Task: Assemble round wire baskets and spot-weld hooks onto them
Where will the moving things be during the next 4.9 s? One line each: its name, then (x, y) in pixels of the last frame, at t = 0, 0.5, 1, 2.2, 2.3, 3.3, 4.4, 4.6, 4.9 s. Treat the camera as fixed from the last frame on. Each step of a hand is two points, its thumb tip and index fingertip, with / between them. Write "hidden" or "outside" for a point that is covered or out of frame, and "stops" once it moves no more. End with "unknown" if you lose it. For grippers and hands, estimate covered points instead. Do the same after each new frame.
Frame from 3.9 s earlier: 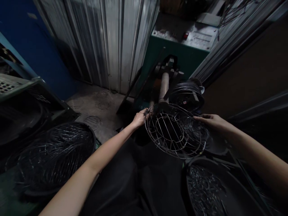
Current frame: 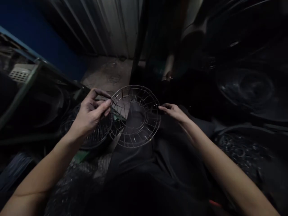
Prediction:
round wire basket with grid bottom: (134, 116) (130, 123) (131, 121) (135, 117) (137, 116) (154, 70) (157, 73) (154, 72) (151, 74)
left hand: (114, 102)/(109, 98) (109, 113)/(106, 111) (109, 113)/(106, 111) (100, 110)/(95, 104) (98, 109)/(93, 103) unknown
right hand: (158, 106)/(161, 109) (155, 117)/(155, 120) (152, 121)/(153, 123) (167, 114)/(163, 109) (172, 110)/(168, 106) (182, 80)/(165, 86) (198, 74)/(190, 76) unknown

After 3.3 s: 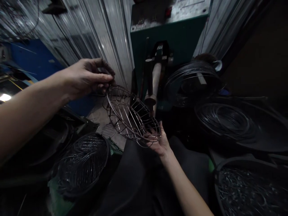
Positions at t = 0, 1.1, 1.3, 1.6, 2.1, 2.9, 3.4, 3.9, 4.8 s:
round wire basket with grid bottom: (133, 117) (136, 118) (135, 117) (134, 118) (131, 120) (132, 119) (130, 124) (131, 124) (128, 122)
left hand: (111, 79)/(115, 75) (105, 106)/(103, 102) (105, 106)/(103, 103) (105, 103)/(104, 100) (104, 105)/(102, 103) (104, 106)/(102, 103) (102, 113)/(97, 109) (101, 112)/(97, 108) (111, 93)/(110, 89)
right hand: (159, 120)/(148, 124) (166, 117)/(165, 117) unknown

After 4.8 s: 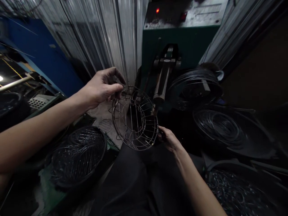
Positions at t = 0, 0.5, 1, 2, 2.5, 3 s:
round wire basket with grid bottom: (135, 118) (125, 151) (114, 166) (120, 168) (137, 173) (143, 177)
left hand: (125, 87)/(124, 83) (108, 126)/(105, 122) (116, 146)/(115, 144) (113, 163)/(121, 159) (133, 181)/(137, 179) (139, 188)/(143, 186)
right hand: (158, 125)/(158, 131) (148, 147)/(151, 152) (117, 162)/(120, 154) (127, 150)/(131, 157) (138, 161)/(140, 169) (145, 167)/(144, 174)

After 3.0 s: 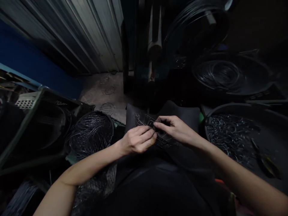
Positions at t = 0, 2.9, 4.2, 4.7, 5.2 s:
round wire basket with grid bottom: (154, 130) (99, 87) hidden hidden hidden
round wire basket frame with open center: hidden hidden (154, 118) (147, 121) (155, 123)
left hand: (153, 138)/(156, 136) (85, 56)/(90, 54) (145, 116)/(144, 113) (135, 107)/(138, 103) (131, 104)/(134, 102)

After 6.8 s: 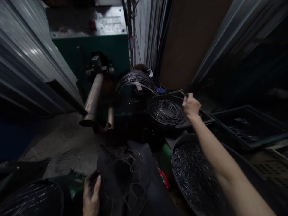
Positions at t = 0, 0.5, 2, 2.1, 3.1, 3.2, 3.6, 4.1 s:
round wire basket frame with open center: (122, 179) (97, 212) (125, 184) (124, 184) (121, 182) (120, 180) (122, 182) (123, 181)
large wire ring: (170, 96) hidden (125, 185) (125, 185) (121, 183) (120, 181) (123, 183) (124, 182)
left hand: (97, 176)/(96, 171) (56, 208)/(88, 181) (94, 189)/(98, 177) (95, 189)/(98, 177) unknown

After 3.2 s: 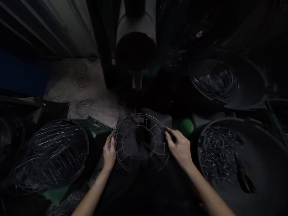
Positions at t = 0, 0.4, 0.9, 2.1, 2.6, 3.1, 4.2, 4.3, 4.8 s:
round wire basket frame with open center: (142, 143) (145, 146) (144, 144) (146, 142) (146, 140) (143, 142) (147, 150) (147, 150) (154, 150)
large wire ring: (142, 143) (145, 147) (145, 145) (146, 141) (146, 138) (142, 141) (147, 148) (147, 150) (154, 150)
left hand: (114, 137)/(116, 132) (116, 139)/(117, 132) (117, 140)/(118, 132) (117, 143)/(119, 133) (118, 143)/(119, 133) (116, 143)/(118, 134) (118, 147)/(122, 144) (121, 150)/(123, 146) (124, 125)/(127, 119)
right hand: (168, 133)/(164, 127) (169, 133)/(166, 126) (169, 133)/(166, 126) (159, 171)/(173, 154) (144, 172)/(169, 158) (140, 173)/(168, 157) (159, 180)/(175, 162) (172, 176)/(176, 159) (181, 138)/(175, 129)

